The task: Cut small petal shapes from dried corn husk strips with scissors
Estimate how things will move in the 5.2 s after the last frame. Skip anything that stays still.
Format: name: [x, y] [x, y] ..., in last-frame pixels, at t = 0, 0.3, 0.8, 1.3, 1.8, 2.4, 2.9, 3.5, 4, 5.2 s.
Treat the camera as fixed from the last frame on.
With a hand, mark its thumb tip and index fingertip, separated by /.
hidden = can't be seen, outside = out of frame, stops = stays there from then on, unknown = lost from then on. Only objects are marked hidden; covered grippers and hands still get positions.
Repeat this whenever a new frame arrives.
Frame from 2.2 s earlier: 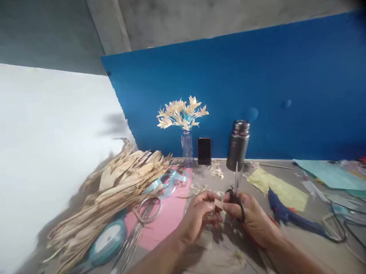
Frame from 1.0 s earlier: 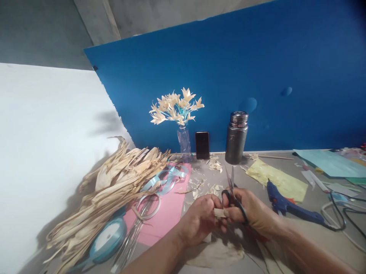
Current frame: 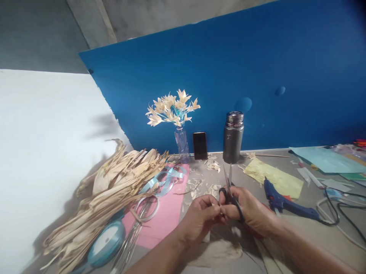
black-handled scissors: [229, 188] [227, 189] [231, 186] [231, 183] [234, 182] [213, 200] [213, 203] [220, 201] [218, 207] [217, 205]
small folded corn husk piece: [220, 209] [217, 207] [219, 209] [217, 202] [220, 211] [202, 188] [204, 191] [201, 193] [198, 189] [195, 186]
left hand: [221, 208]/[218, 210] [220, 206]/[215, 209] [219, 206]/[215, 212] [215, 199]/[212, 205] [227, 213]/[219, 213] [205, 189]/[201, 195] [205, 190]/[202, 196] [202, 190]/[200, 192] [201, 194]/[194, 184] [200, 189]/[197, 192]
right hand: [217, 210]/[224, 205] [215, 213]/[221, 209] [220, 206]/[220, 202] [218, 201]/[219, 197] [221, 197]/[222, 196] [211, 213]/[221, 227] [208, 215]/[227, 233] [217, 210]/[228, 229] [219, 221]/[236, 238] [217, 221]/[238, 236]

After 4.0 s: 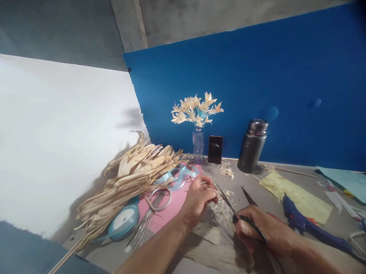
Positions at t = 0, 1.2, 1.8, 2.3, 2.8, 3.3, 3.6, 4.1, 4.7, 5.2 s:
black-handled scissors: [233, 210] [231, 208] [232, 209] [231, 208] [230, 208] [231, 208] [232, 208] [236, 204] [245, 195] [232, 210]
small folded corn husk piece: [214, 189] [212, 185] [212, 186] [216, 190] [217, 190] [217, 189] [217, 190] [218, 192] [231, 210] [217, 194]
left hand: [217, 194]/[210, 183] [217, 189]/[213, 191] [217, 191]/[212, 192] [220, 191]/[214, 191] [223, 193]/[216, 194] [223, 193]/[216, 193] [222, 194]/[216, 194] [220, 193]/[217, 193] [236, 213]/[229, 214] [216, 194]/[215, 195]
right hand: [236, 222]/[250, 245] [232, 223]/[251, 244] [233, 228]/[252, 244] [228, 222]/[244, 243] [227, 218]/[245, 243] [232, 219]/[248, 243] [232, 218]/[251, 244] [234, 212]/[246, 237] [231, 211]/[234, 209] [233, 221]/[239, 239]

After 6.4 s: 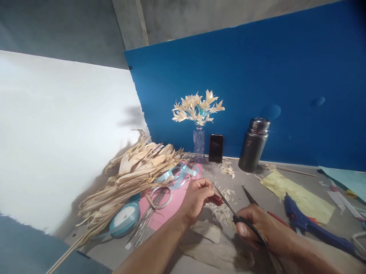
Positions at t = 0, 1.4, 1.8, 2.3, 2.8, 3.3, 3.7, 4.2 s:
black-handled scissors: [233, 212] [234, 205] [232, 211] [246, 191] [251, 190] [248, 194] [247, 194] [251, 187]
small folded corn husk piece: [215, 190] [220, 195] [215, 193] [223, 197] [229, 203] [232, 208] [232, 207] [227, 199]
left hand: [216, 194]/[214, 195] [221, 196]/[220, 199] [217, 196]/[217, 200] [223, 196]/[221, 200] [228, 202]/[228, 209] [232, 205]/[227, 208] [233, 201]/[229, 211] [227, 196]/[225, 202]
right hand: [235, 226]/[255, 245] [232, 216]/[243, 235] [232, 226]/[251, 246] [231, 206]/[233, 208] [235, 206]/[236, 203] [237, 215]/[239, 211] [236, 215]/[238, 211] [238, 208]/[240, 205]

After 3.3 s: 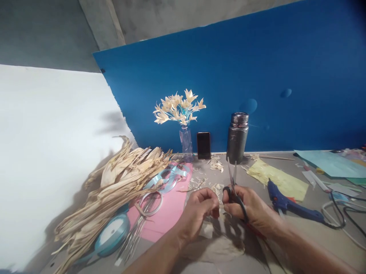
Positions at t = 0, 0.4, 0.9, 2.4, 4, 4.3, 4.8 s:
black-handled scissors: [233, 186] [232, 186] [235, 179] [232, 183] [228, 178] [227, 179] [230, 179]
small folded corn husk piece: [220, 202] [220, 202] [213, 195] [215, 194] hidden hidden hidden
left hand: [219, 200]/[215, 203] [219, 196]/[218, 206] [212, 192]/[212, 199] [214, 192]/[208, 194] [240, 195]/[241, 179] [235, 196]/[238, 178] [193, 230]/[199, 229]
right hand: [225, 208]/[226, 204] [224, 209]/[226, 204] [224, 201]/[227, 198] [221, 199]/[222, 199] [231, 192]/[230, 195] [220, 188]/[219, 179] [227, 188]/[230, 190]

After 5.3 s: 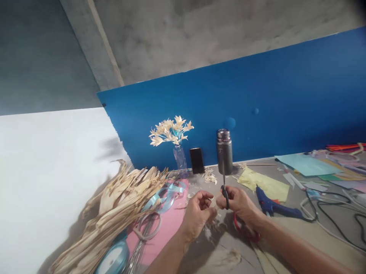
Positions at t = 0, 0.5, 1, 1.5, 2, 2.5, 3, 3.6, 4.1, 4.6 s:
black-handled scissors: [224, 186] [223, 180] [213, 208] [213, 208] [222, 190] [223, 191] [224, 193] [223, 188] stops
short corn husk strip: [213, 204] [201, 189] [200, 191] [198, 193] [191, 209] hidden hidden [188, 215] stops
square corn husk piece: hidden hidden hidden hidden hidden hidden hidden [214, 200] [217, 209] [217, 212]
left hand: [220, 207]/[211, 200] [201, 195]/[199, 199] [197, 197]/[193, 201] [197, 199]/[193, 201] [192, 209]/[191, 212] [203, 198]/[206, 203] [203, 199]/[205, 205] [219, 203]/[216, 211] [218, 210]/[219, 216] [218, 211]/[215, 214]
right hand: [217, 199]/[219, 199] [222, 187]/[220, 196] [216, 222]/[224, 225] [216, 221]/[227, 227] [218, 200]/[228, 209] [220, 198]/[229, 208] [221, 200]/[227, 205] [219, 206]/[220, 202] [217, 207]/[217, 203] [215, 209]/[216, 204]

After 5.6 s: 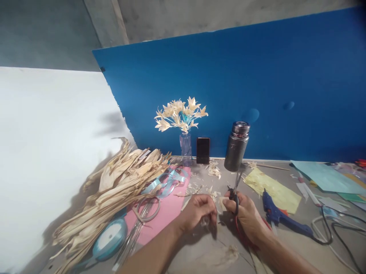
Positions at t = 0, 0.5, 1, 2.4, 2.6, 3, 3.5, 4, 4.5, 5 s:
black-handled scissors: [235, 190] [230, 193] hidden [236, 191] [234, 193] [235, 192] [233, 193] [235, 192] [232, 193] [220, 201]
square corn husk piece: [224, 204] [218, 205] hidden [223, 217] [221, 213] [220, 211] [219, 214] [220, 213] [219, 208] [208, 195]
left hand: [219, 209]/[216, 220] [222, 206]/[214, 211] [227, 225]/[214, 224] [222, 213]/[216, 216] [220, 208]/[214, 212] [218, 206]/[213, 211] [223, 211]/[215, 215] [214, 205]/[215, 211] [223, 216]/[225, 214] [210, 199]/[210, 201]
right hand: [223, 200]/[226, 201] [218, 205]/[223, 208] unknown

